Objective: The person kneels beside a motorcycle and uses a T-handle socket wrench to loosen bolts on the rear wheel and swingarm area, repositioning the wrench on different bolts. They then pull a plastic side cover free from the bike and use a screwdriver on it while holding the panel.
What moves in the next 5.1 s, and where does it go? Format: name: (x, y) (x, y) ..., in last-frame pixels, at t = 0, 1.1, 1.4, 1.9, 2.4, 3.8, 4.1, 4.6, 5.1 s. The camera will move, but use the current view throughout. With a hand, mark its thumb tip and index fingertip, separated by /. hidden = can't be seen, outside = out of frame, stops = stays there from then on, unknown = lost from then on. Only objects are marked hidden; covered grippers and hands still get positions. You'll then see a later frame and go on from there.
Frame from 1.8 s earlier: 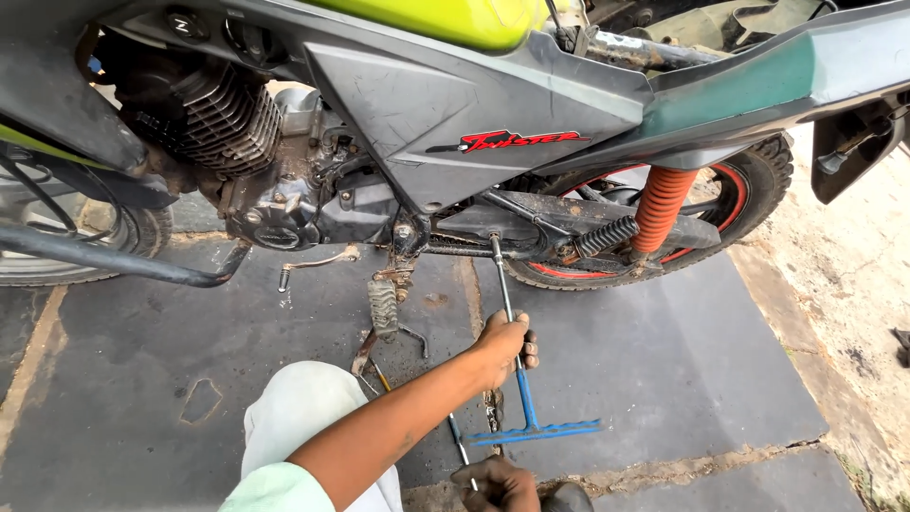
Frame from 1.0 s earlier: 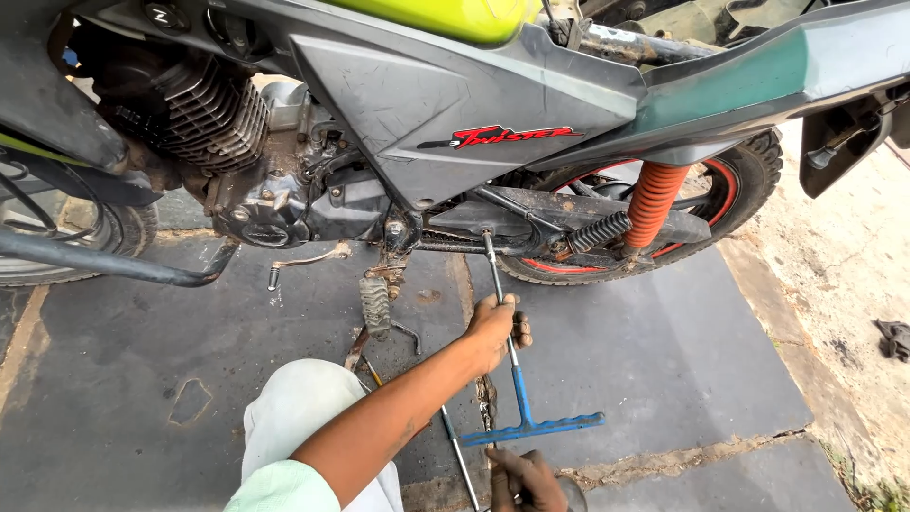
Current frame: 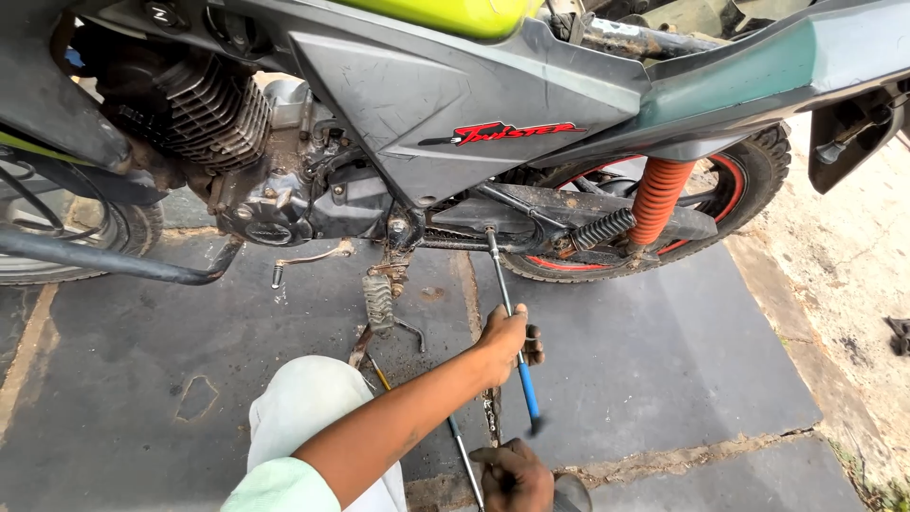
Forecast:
left hand: (521, 307)/(522, 319) (527, 321)/(526, 324) (525, 316)/(526, 319) (518, 309)/(522, 312) (525, 310)/(526, 313) (517, 296)/(520, 299) (515, 294)/(518, 296) (516, 297)/(518, 302) (520, 311)/(521, 312)

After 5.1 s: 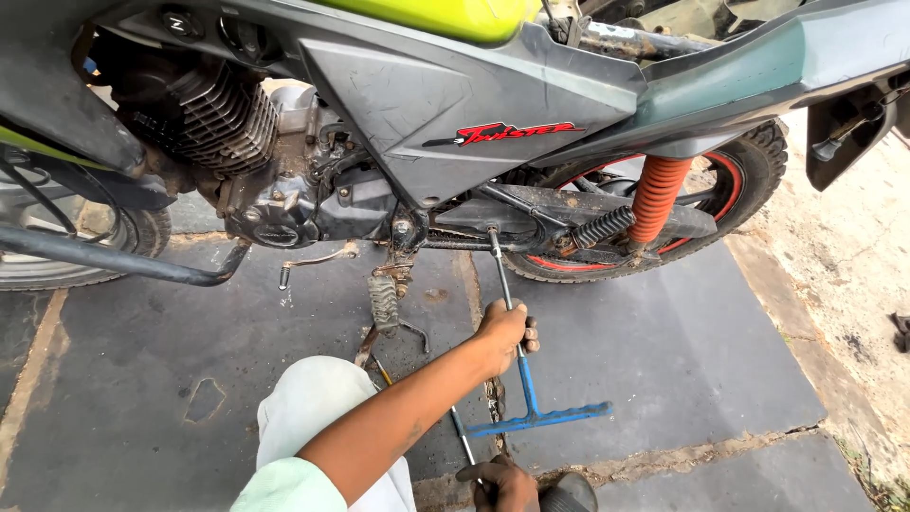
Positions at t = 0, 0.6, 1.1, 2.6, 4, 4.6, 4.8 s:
left hand: (522, 307)/(523, 308) (518, 296)/(521, 300) (512, 285)/(519, 289) (514, 286)/(521, 296) (489, 237)/(494, 245) (496, 236)/(501, 238) (498, 236)/(502, 239)
right hand: (489, 483)/(472, 468) (563, 432)/(548, 439) (508, 466)/(524, 453) (496, 471)/(494, 457) (534, 436)/(552, 427) (524, 440)/(535, 428) (536, 445)/(549, 431)

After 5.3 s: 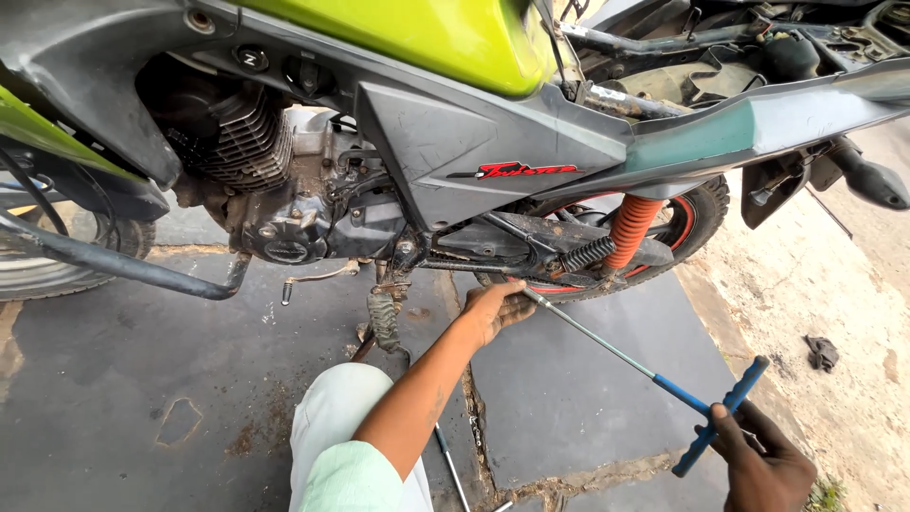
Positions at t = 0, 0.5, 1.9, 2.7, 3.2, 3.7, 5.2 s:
blue T-handle socket wrench: (631, 361) (669, 389) (503, 491) (501, 480) (501, 480) (501, 480) (484, 488)
left hand: (520, 282)/(520, 287) (555, 315)/(552, 321) (430, 471)/(427, 471) outside outside (539, 464)/(541, 462) (452, 466)/(452, 468)
right hand: (718, 410)/(735, 405) (738, 432)/(748, 429) (542, 504)/(547, 500) outside unknown

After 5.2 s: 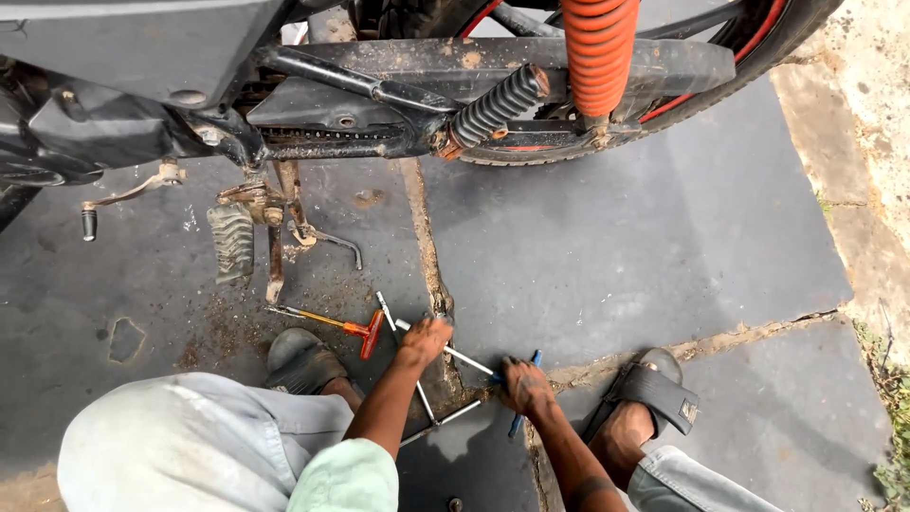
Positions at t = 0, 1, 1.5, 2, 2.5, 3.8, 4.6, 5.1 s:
blue T-handle socket wrench: (469, 361) (539, 291) (629, 271) (651, 277) (649, 268) (639, 255) (630, 254) (639, 256)
left hand: (436, 339)/(438, 340) (522, 247)/(506, 239) (570, 185)/(574, 185) (619, 185)/(609, 161) (628, 180)/(615, 137) (637, 362)/(634, 341) (638, 361)/(631, 338) (654, 356)/(630, 357)
right hand: (503, 380)/(507, 371) (548, 312)/(542, 321) (698, 355)/(661, 318) (675, 330)/(664, 325) (666, 313)/(659, 316) (731, 289)/(712, 309) (716, 282)/(708, 318) (757, 281)/(741, 332)

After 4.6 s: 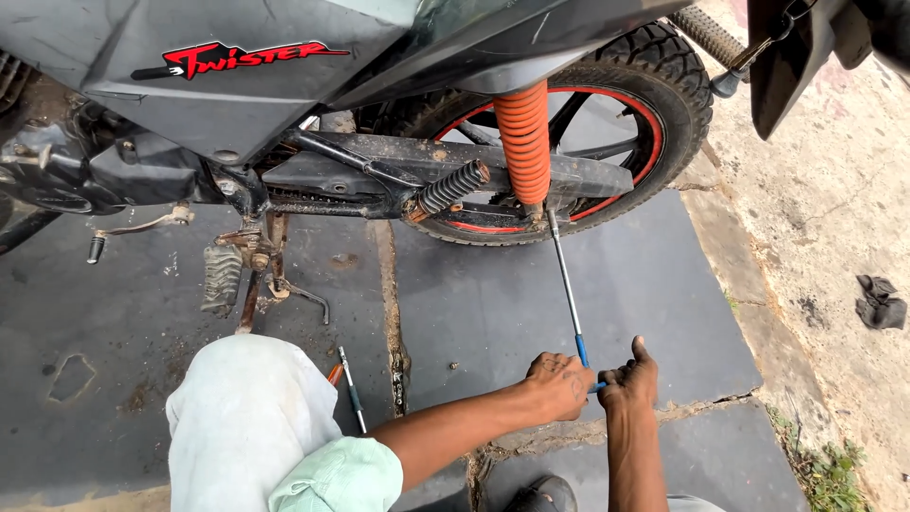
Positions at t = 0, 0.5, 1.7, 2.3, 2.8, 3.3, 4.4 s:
left hand: (582, 404)/(576, 384) (592, 395)/(573, 397) (603, 363)/(601, 367) (599, 358)/(593, 359) (601, 356)/(597, 357) (600, 356)/(594, 357) (606, 353)/(602, 353)
right hand: (642, 337)/(638, 368) (658, 324)/(650, 364) (651, 369)/(638, 356) (611, 391)/(597, 395) (605, 388)/(604, 391) (593, 389)/(616, 387) (593, 392)/(623, 390)

